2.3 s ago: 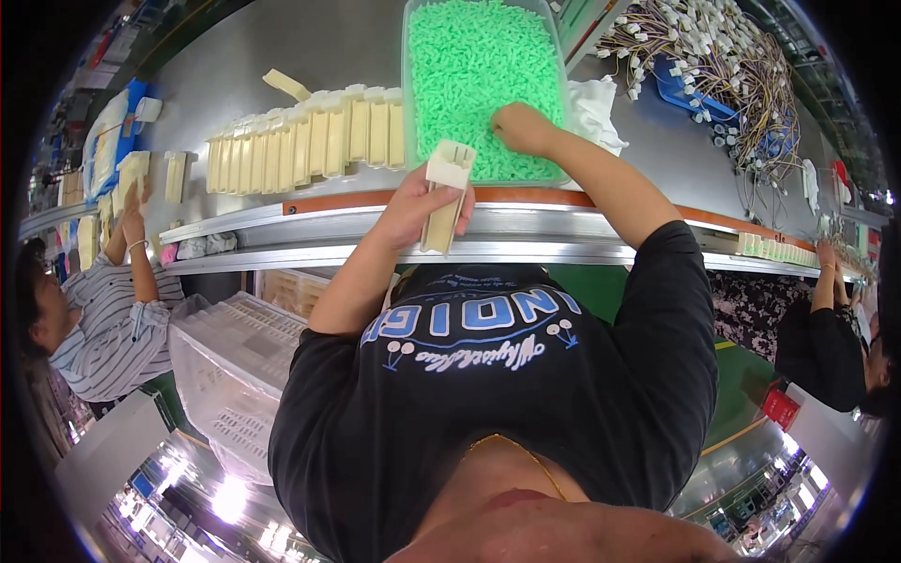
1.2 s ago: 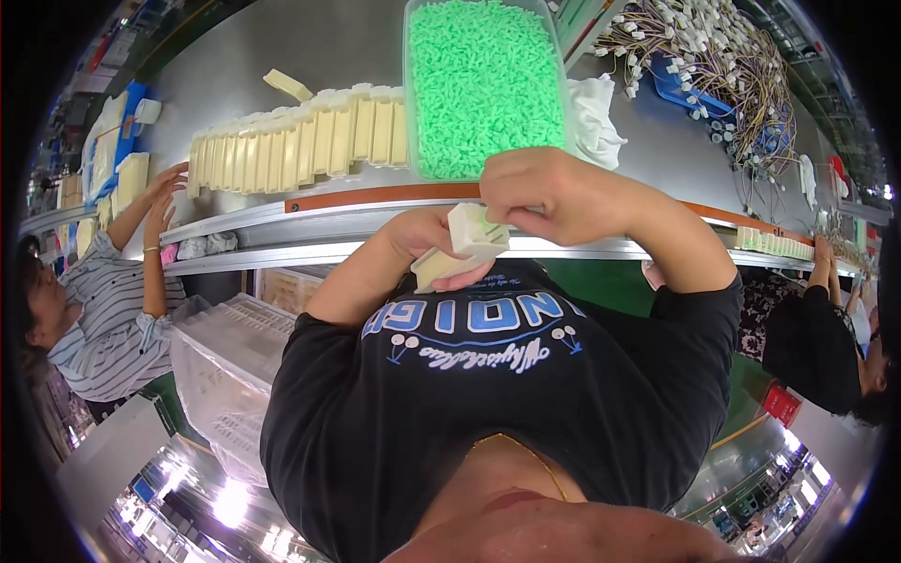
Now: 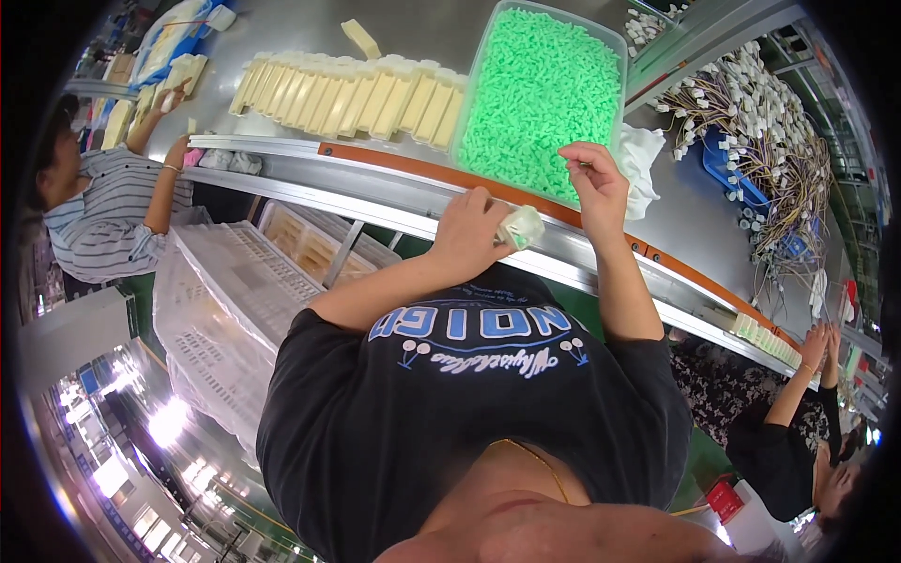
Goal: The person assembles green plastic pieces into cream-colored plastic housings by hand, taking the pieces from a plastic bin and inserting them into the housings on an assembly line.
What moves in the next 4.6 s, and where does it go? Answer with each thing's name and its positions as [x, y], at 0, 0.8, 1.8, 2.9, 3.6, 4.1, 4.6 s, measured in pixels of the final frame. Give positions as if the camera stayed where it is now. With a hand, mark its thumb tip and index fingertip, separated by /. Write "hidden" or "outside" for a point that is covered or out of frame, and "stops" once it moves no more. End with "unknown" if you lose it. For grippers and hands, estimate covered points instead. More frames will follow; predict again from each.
cream plastic housing: [518, 229] [561, 242] stops
cream plastic housing: hidden hidden [436, 119] [463, 180] [454, 216] [485, 179] [463, 193]
small green plastic piece: [520, 241] [566, 249] stops
small green plastic piece: hidden hidden hidden [502, 123] [485, 185] [514, 165] hidden
left hand: [517, 239]/[505, 211] [394, 76]/[399, 55] [427, 78]/[446, 78] [473, 173]/[493, 165] [461, 209]/[482, 228] [499, 186]/[519, 164] [495, 188]/[506, 178]
right hand: [571, 165]/[563, 153] [613, 176]/[616, 172] [534, 97]/[525, 87] [518, 116]/[516, 114] [512, 194]/[506, 189] [539, 166]/[516, 134] [533, 174]/[506, 164]

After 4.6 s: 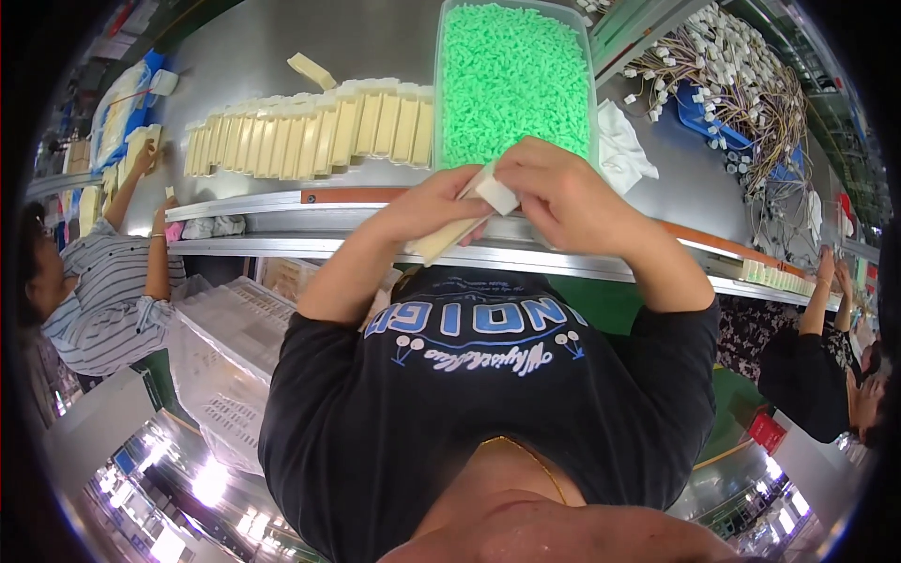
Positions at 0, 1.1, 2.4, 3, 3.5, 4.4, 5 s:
cream plastic housing: [462, 215] [463, 212] [489, 240] [507, 249] [509, 241] [472, 201] [545, 220]
small green plastic piece: hidden [498, 163] hidden hidden hidden hidden [559, 227]
left hand: [491, 203]/[499, 187] [476, 184]/[482, 193] [500, 247]/[521, 219] [517, 252]/[533, 224] [517, 246]/[534, 210] [499, 200]/[497, 167] [540, 234]/[527, 198]
right hand: [527, 183]/[499, 178] [509, 118]/[493, 116] [523, 208]/[523, 203] [533, 216]/[534, 209] [536, 205]/[538, 202] [566, 174]/[546, 146] [553, 170]/[548, 154]

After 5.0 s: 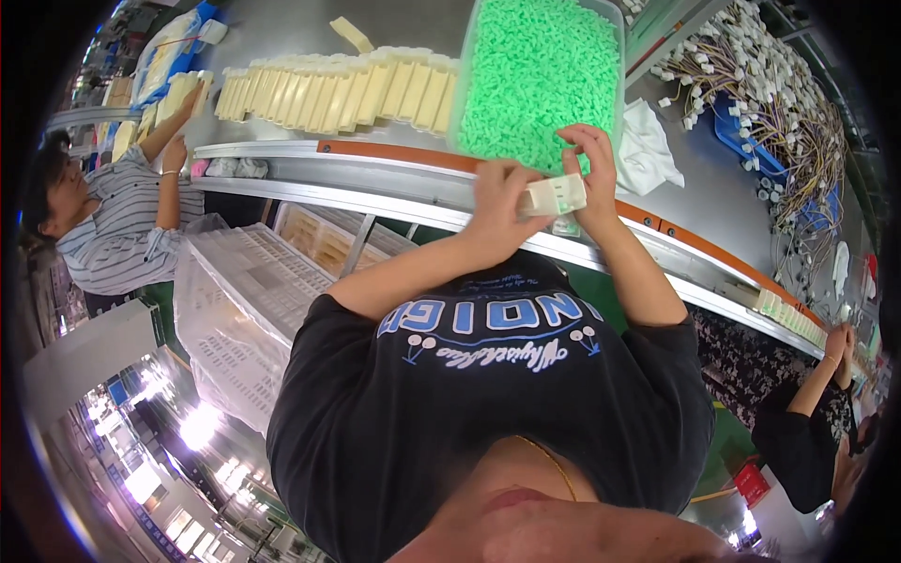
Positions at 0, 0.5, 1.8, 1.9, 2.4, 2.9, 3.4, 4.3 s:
cream plastic housing: [549, 197] [535, 211] stops
cream plastic housing: hidden hidden [436, 131] [442, 138] [462, 151] [474, 203] [477, 205] [464, 146]
small green plastic piece: [562, 205] [542, 219] stops
small green plastic piece: hidden hidden hidden hidden [518, 77] [511, 119] [500, 178] [470, 114]
left hand: [545, 214]/[536, 174] [530, 230]/[513, 208] [432, 84]/[458, 83] [448, 99]/[471, 110] [473, 130]/[485, 136] [490, 201]/[515, 181] [491, 217]/[519, 197] [487, 141]/[501, 121]
right hand: [568, 152]/[564, 135] [564, 149]/[557, 137] [517, 108]/[512, 103] [518, 107]/[510, 99] [521, 74]/[522, 73] [497, 156]/[499, 151] [504, 161]/[508, 159] [561, 136]/[549, 99]

